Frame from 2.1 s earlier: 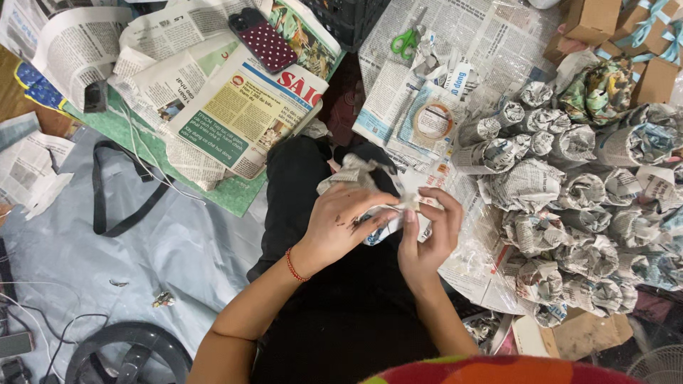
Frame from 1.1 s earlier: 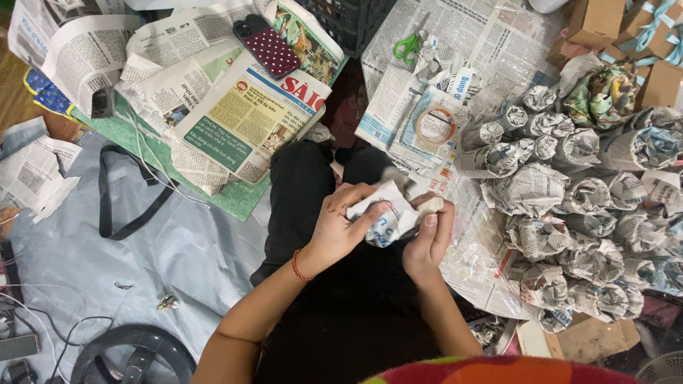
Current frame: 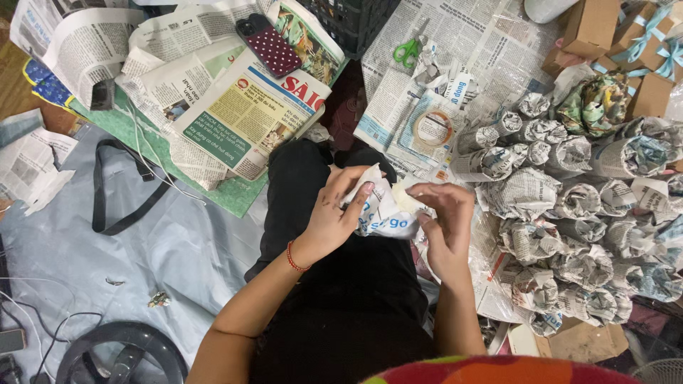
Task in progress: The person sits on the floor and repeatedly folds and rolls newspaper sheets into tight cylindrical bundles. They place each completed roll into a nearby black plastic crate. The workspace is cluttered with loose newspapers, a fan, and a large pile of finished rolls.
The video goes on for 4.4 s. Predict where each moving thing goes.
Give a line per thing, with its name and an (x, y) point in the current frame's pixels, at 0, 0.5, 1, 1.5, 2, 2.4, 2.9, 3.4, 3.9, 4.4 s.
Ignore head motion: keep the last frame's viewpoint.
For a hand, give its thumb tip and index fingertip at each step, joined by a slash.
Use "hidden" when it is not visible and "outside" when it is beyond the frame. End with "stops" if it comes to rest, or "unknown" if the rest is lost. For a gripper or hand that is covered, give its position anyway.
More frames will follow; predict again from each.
newspaper piece with blue lettering: (386, 208) (386, 213) (388, 215) (383, 202) (385, 196) (380, 184) (383, 204) (379, 209) (376, 218) (369, 193)
left hand: (371, 188)/(372, 173) (388, 206)/(379, 198) (384, 198)/(387, 190) (391, 231)/(376, 186) (392, 217)/(378, 188) (391, 211)/(377, 182) (386, 210)/(367, 174) (373, 193)/(347, 157) (368, 204)/(350, 163) (358, 184)/(322, 154)
right hand: (421, 218)/(429, 194) (414, 223)/(418, 214) (434, 226)/(437, 217) (420, 213)/(429, 205) (398, 214)/(437, 192) (404, 206)/(414, 202) (425, 206)/(429, 203) (417, 221)/(432, 207) (411, 234)/(404, 222) (409, 216)/(421, 210)

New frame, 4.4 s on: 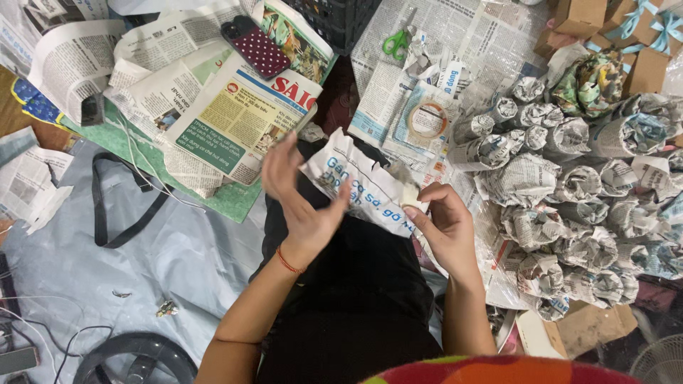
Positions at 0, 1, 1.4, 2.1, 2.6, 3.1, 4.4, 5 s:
newspaper piece with blue lettering: (365, 190) (383, 227) (386, 220) (383, 199) (364, 164) (359, 198) (384, 202) (380, 197)
left hand: (353, 182)/(312, 155) (401, 228)/(415, 201) (398, 228)/(408, 212) (391, 223)/(399, 213) (375, 219)/(378, 215) (375, 239)/(381, 221) (383, 163)/(386, 155) (345, 172)/(352, 162)
right hand: (407, 211)/(419, 204) (413, 223)/(426, 215) (416, 223)/(426, 219) (423, 227)/(434, 214) (409, 216)/(422, 192) (389, 214)/(415, 167) (411, 200)/(441, 175) (415, 205)/(411, 183)

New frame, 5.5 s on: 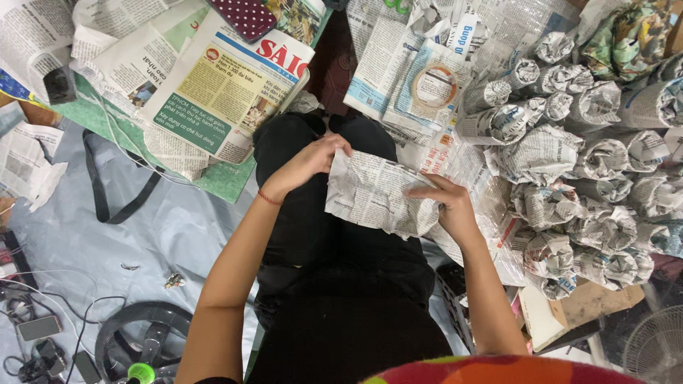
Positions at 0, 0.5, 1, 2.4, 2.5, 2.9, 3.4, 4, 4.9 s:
newspaper piece with blue lettering: (381, 194) (369, 186) (386, 198) (383, 172) (394, 159) (423, 105) (429, 102) (433, 111) (433, 111)
roll of masking tape: (435, 86) (435, 86) (435, 86) (435, 86) (435, 86) (452, 126) (470, 168) (457, 145) (442, 120)
crumpled torn newspaper scrap: (439, 21) (439, 21) (439, 21) (439, 21) (439, 21) (439, 21) (439, 21) (439, 21) outside
left hand: (339, 151)/(349, 153) (406, 202)/(418, 172) (398, 255)/(403, 208) (367, 182)/(345, 162) (368, 167)/(352, 149) (401, 81)/(407, 56) (437, 82)/(455, 55) (430, 32)/(439, 24) outside
right hand: (440, 202)/(412, 192) (428, 216)/(410, 188) (430, 212)/(422, 202) (416, 172)/(424, 174) (422, 167)/(424, 168) (431, 135)/(434, 124) (447, 178)/(455, 176) (422, 104)/(439, 82) outside

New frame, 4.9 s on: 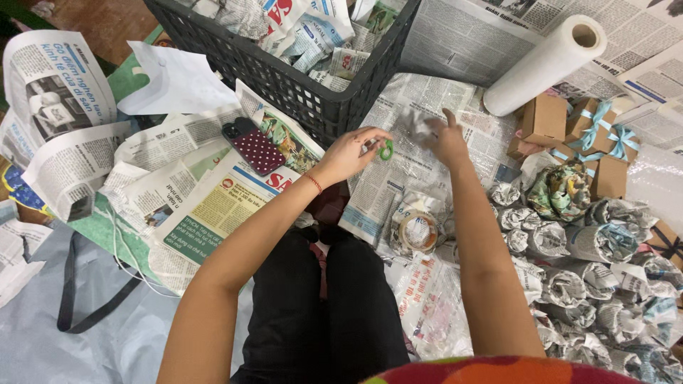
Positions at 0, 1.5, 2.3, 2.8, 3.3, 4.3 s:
green-handled scissors: (384, 148) (383, 174) stops
crumpled torn newspaper scrap: (420, 128) (419, 230) stops
torn newspaper sheet with red and blue headlines: (315, 27) (400, 7) (370, 288) (362, 299) (355, 317) (360, 321)
left hand: (379, 150)/(391, 139) outside (325, 254)/(338, 252) (310, 279)/(340, 272) (313, 296)/(331, 289) (344, 311)/(358, 273)
right hand: (423, 140)/(429, 121) (383, 48)/outside (456, 278)/(460, 285) (431, 292)/(436, 294) (425, 306)/(428, 285) (405, 313)/(417, 287)

